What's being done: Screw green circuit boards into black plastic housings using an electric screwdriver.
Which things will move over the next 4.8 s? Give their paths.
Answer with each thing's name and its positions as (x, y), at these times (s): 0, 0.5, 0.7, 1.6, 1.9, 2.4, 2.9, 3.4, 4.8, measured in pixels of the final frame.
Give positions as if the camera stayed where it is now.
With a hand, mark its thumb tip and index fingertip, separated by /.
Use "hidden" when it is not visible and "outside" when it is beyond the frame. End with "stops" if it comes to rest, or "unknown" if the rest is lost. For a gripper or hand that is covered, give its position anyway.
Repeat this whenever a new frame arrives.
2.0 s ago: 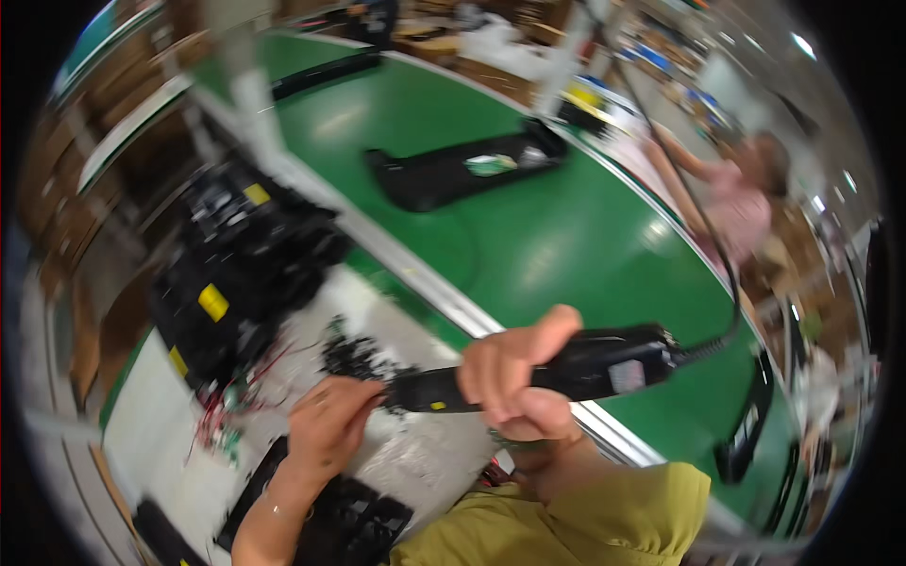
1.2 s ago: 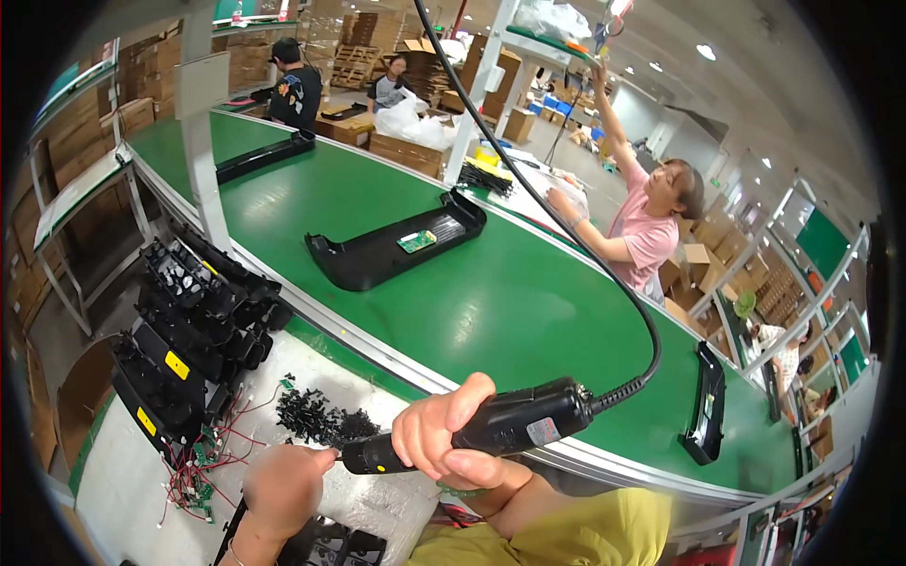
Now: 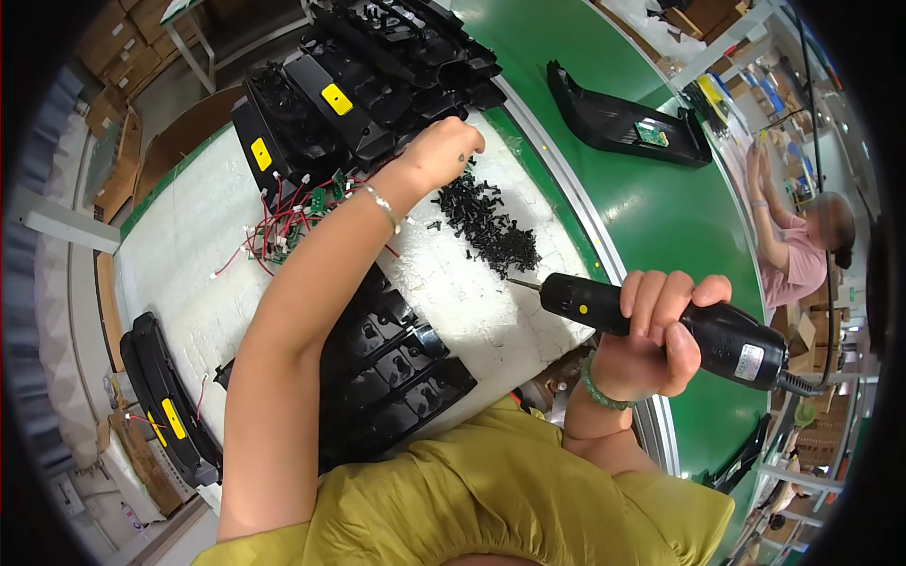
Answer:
black electric screwdriver: (658, 324) (647, 312) (640, 311) (542, 336) (442, 451) (422, 510) (407, 514) (390, 519) (610, 263)
green circuit board with red wire: (469, 161) (457, 171) (453, 175) (262, 366) (310, 463) hidden hidden hidden (359, 435)
small black screw: (508, 279) (498, 286) (489, 289) (404, 333) (351, 429) hidden hidden hidden hidden
left hand: (459, 150)/(474, 147) (446, 167)/(457, 160) (448, 173)/(457, 167) (280, 369)/(272, 348) (329, 469)/(322, 462) (372, 446)/(363, 437) (368, 445)/(364, 432) (370, 441)/(365, 431) (354, 440)/(344, 434)
right hand: (679, 330)/(706, 284) (670, 315)/(695, 270) (660, 312)/(688, 265) (610, 349)/(628, 300) (477, 506)/(486, 469) (445, 545)/(444, 530) (428, 540)/(417, 530) (409, 545)/(395, 536) (602, 240)/(621, 217)

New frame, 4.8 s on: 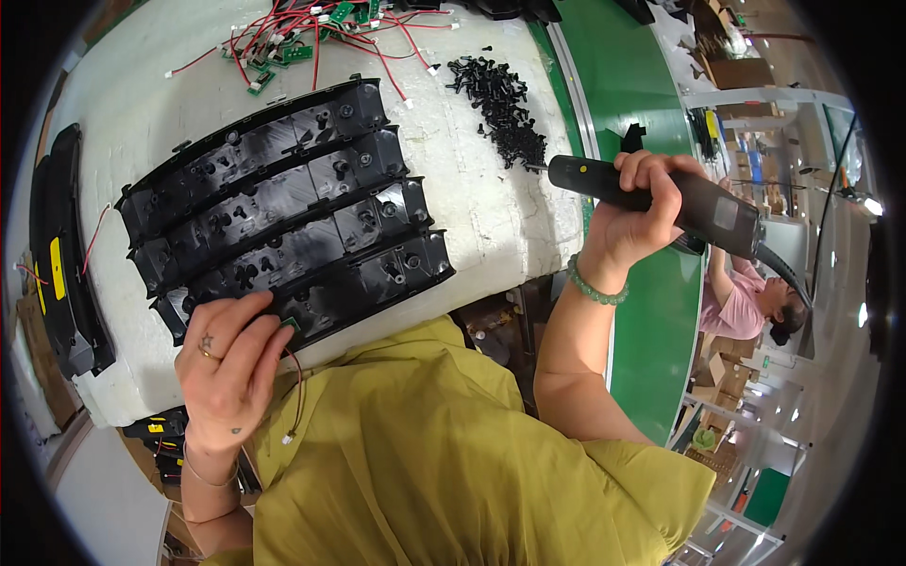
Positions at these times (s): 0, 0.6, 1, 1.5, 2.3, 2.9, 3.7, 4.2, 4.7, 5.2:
black electric screwdriver: (654, 194) (656, 203) (666, 220) (682, 234) (690, 242) (687, 241) (686, 245) (685, 245) (647, 305) (331, 475)
small black screw: hidden hidden hidden (519, 159) (525, 153) (527, 155) (527, 158) (505, 157) (391, 211) hidden
left hand: (279, 335)/(270, 323) (382, 259)/(388, 236) (458, 208)/(462, 177) (510, 172)/(510, 150) (510, 164)/(516, 154) (508, 170)/(519, 150) (502, 167)/(509, 154) (473, 182)/(479, 150) (344, 239)/(349, 221) (274, 363)/(268, 361)
right hand: (657, 168)/(678, 156) (663, 184)/(681, 165) (686, 209)/(710, 184) (721, 250)/(749, 216) (726, 269)/(753, 236) (726, 268)/(757, 230) (734, 279)/(761, 244) (739, 288)/(774, 247) (732, 378)/(772, 338) (362, 530)/(367, 520)

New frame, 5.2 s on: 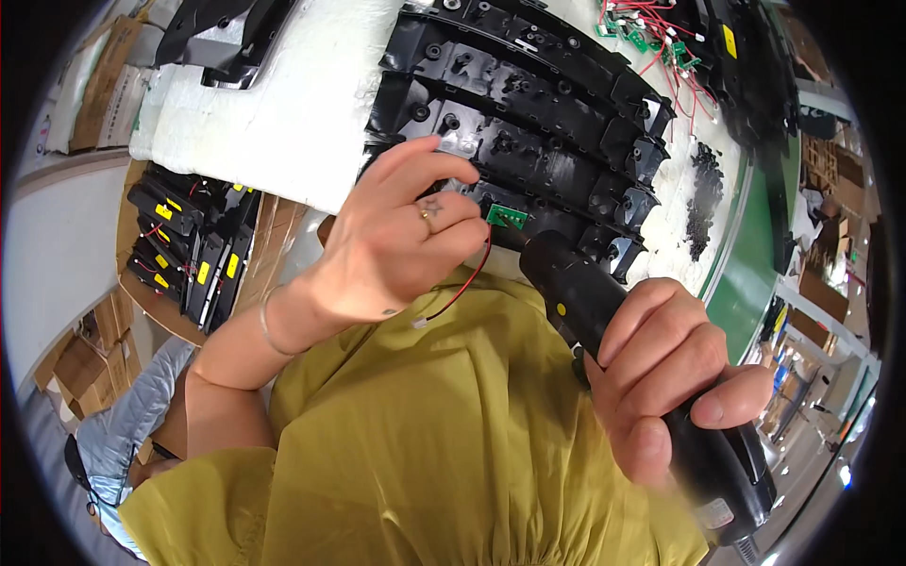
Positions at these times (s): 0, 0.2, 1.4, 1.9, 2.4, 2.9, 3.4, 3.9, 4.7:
black electric screwdriver: (651, 375) (642, 376) (671, 361) (658, 367) (647, 365) (623, 379) (733, 399) (731, 408) (715, 408)
small black screw: hidden hidden hidden hidden hidden hidden (553, 202) (612, 228) (622, 227)
left hand: (458, 236)/(463, 229) (475, 228)/(475, 219) (487, 221)/(487, 206) (482, 233)/(487, 214) (458, 219)/(450, 206) (469, 204)/(477, 190) (526, 175)/(544, 190) (561, 192)/(580, 209) (578, 190)/(600, 207)
right hand: (631, 446)/(711, 415) (627, 441)/(709, 414) (685, 456)/(765, 410) (655, 462)/(738, 424) (632, 435)/(707, 401) (536, 417)/(642, 402) (740, 522)/(791, 478) (733, 523)/(780, 480) (696, 512)/(743, 470)

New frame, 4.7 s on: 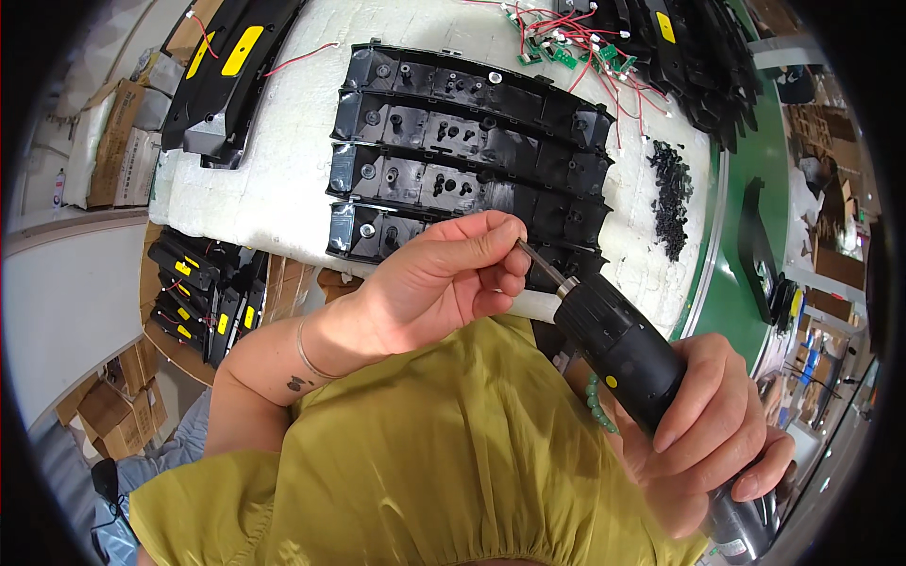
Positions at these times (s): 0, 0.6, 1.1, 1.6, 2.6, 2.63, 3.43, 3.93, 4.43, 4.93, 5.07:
black electric screwdriver: (671, 405) (675, 397) (751, 329) (752, 330) (725, 316) (722, 313) (633, 283) (605, 271) (561, 259) (636, 265) (664, 295)
green circuit board with red wire: hidden hidden hidden (529, 57) (435, 38) (448, 83) (473, 197) (472, 185) (470, 187) (459, 180) (459, 180)
small black screw: (520, 242) (539, 205) (651, 160) (652, 177) (614, 190) (610, 191) hidden hidden hidden hidden hidden
left hand: (493, 218)/(518, 228) (507, 195)/(525, 206) (557, 43)/(552, 60) (518, 63)/(516, 51) (396, 32)/(401, 5) (410, 88)/(421, 59) (449, 205)/(454, 197) (440, 206)/(444, 202) (443, 205)/(453, 200) (465, 179)/(469, 171) (465, 125)/(492, 138)
right hand: (660, 519)/(719, 469) (674, 515)/(730, 485) (770, 400)/(804, 386) (764, 376)/(794, 360) (759, 372)/(792, 349) (757, 368)/(791, 345) (634, 325)/(698, 271) (601, 322)/(668, 270) (502, 297)/(591, 265) (656, 356)/(734, 303) (730, 416)/(791, 370)

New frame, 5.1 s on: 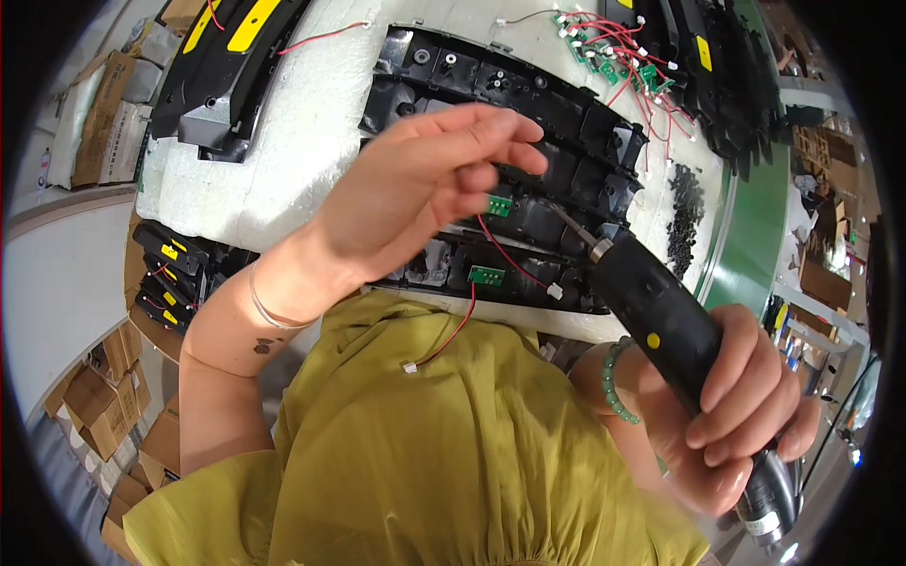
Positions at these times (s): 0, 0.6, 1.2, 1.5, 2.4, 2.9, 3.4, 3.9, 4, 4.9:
black electric screwdriver: (701, 371) (701, 365) (710, 394) (707, 401) (641, 327) (624, 316) (697, 375) (739, 344) (737, 347) (729, 410)
green circuit board with red wire: (495, 205) hidden hidden hidden (491, 202) (487, 202) (479, 198) (501, 198) (517, 204) (500, 202)
small black screw: hidden (533, 205) (556, 228) (563, 234) hidden hidden hidden hidden hidden hidden
left hand: (514, 145)/(535, 158) (521, 154)/(568, 182) (519, 192)/(538, 207) (531, 200)/(542, 225) (468, 206)/(499, 162) (468, 203)/(503, 169) (457, 198)/(484, 178) (479, 192)/(500, 172) (508, 206)/(534, 191) (593, 269)/(616, 259)
right hand: (735, 486)/(786, 454) (720, 472)/(780, 432) (742, 498)/(786, 466) (725, 514)/(773, 476) (636, 379)/(717, 325) (592, 352)/(670, 313) (638, 367)/(666, 343) (748, 328)/(764, 325) (749, 338)/(767, 333) (748, 488)/(780, 466)

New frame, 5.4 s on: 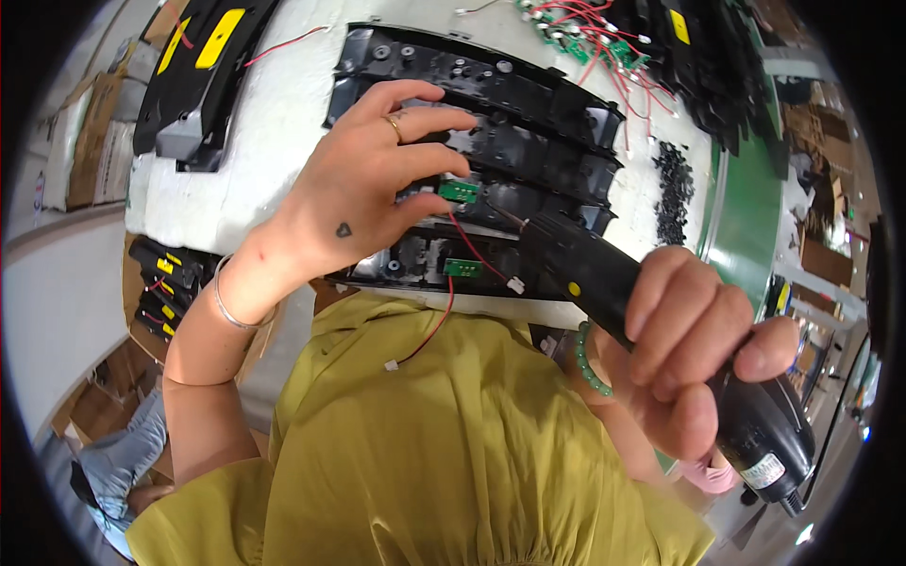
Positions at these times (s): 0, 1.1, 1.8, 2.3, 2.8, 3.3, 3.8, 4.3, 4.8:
black electric screwdriver: (677, 340) (527, 322) (730, 334) (735, 366) (739, 375) (748, 363) (755, 359) (752, 356) (752, 349)
green circuit board with red wire: hidden hidden hidden hidden hidden hidden (585, 54) outside (537, 11)
left hand: (437, 207)/(469, 166) (428, 196)/(441, 177) (413, 176)/(439, 152) (587, 245)/(621, 236) (595, 251)/(616, 243) (594, 195)/(628, 173) (570, 46)/(577, 43) outside outside
right hand: (685, 411)/(753, 368) (457, 343)/(550, 302) (743, 319)/(762, 306) (765, 407)/(796, 380) (770, 434)/(802, 406) (764, 414)/(791, 393) (766, 383)/(791, 359) (767, 373)/(789, 350) (765, 373)/(792, 348)

